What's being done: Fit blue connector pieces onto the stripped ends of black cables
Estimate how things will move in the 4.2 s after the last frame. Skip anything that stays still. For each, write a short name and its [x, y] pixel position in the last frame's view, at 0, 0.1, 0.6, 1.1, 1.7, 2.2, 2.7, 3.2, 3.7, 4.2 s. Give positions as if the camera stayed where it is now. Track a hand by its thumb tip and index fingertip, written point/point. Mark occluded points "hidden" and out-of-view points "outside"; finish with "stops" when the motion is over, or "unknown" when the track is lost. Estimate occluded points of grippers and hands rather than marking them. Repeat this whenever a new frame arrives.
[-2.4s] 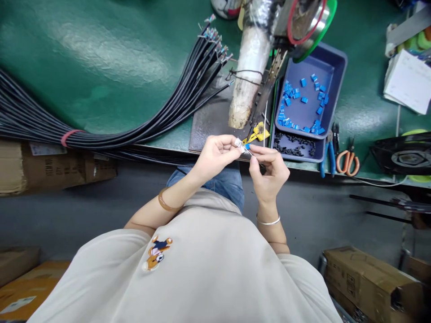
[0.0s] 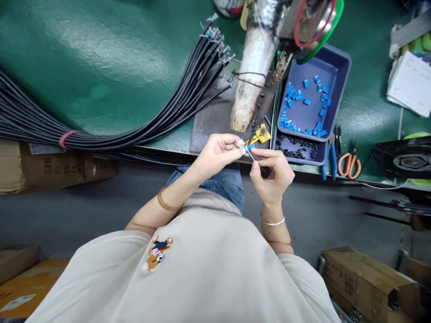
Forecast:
black cable with stripped end: [241, 145] [241, 145] [242, 142] [243, 140] [240, 142] [239, 145] [240, 149] [240, 157] [240, 152] [242, 144]
small blue connector piece: [251, 148] [251, 148] [252, 147] [254, 143] [251, 149] [245, 151] [250, 154] [245, 163] [247, 155] [251, 147]
left hand: [249, 153]/[240, 156] [249, 152]/[241, 156] [249, 152]/[243, 154] [248, 148]/[242, 152] [246, 154]/[242, 151] [244, 156]/[240, 154] [245, 160]/[239, 158] [243, 169]/[236, 168] [245, 162]/[240, 160] [245, 153]/[244, 152]
right hand: [253, 163]/[255, 167] [252, 163]/[255, 168] [254, 160]/[255, 165] [254, 158]/[255, 163] [256, 161]/[258, 166] [250, 163]/[250, 165] [260, 159]/[259, 158] [251, 165]/[247, 165] [254, 159]/[252, 159] [253, 160]/[254, 163]

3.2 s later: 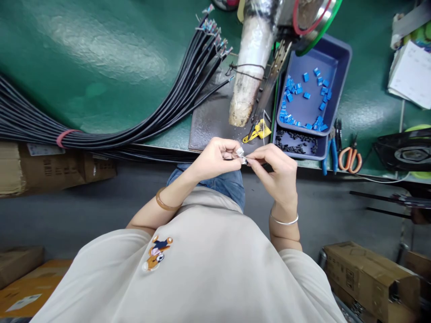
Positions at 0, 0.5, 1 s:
black cable with stripped end: [239, 153] [239, 147] [241, 140]
small blue connector piece: [244, 159] [246, 151] [251, 142]
left hand: [242, 165]/[236, 164] [245, 158]/[240, 156] [245, 148]/[243, 147]

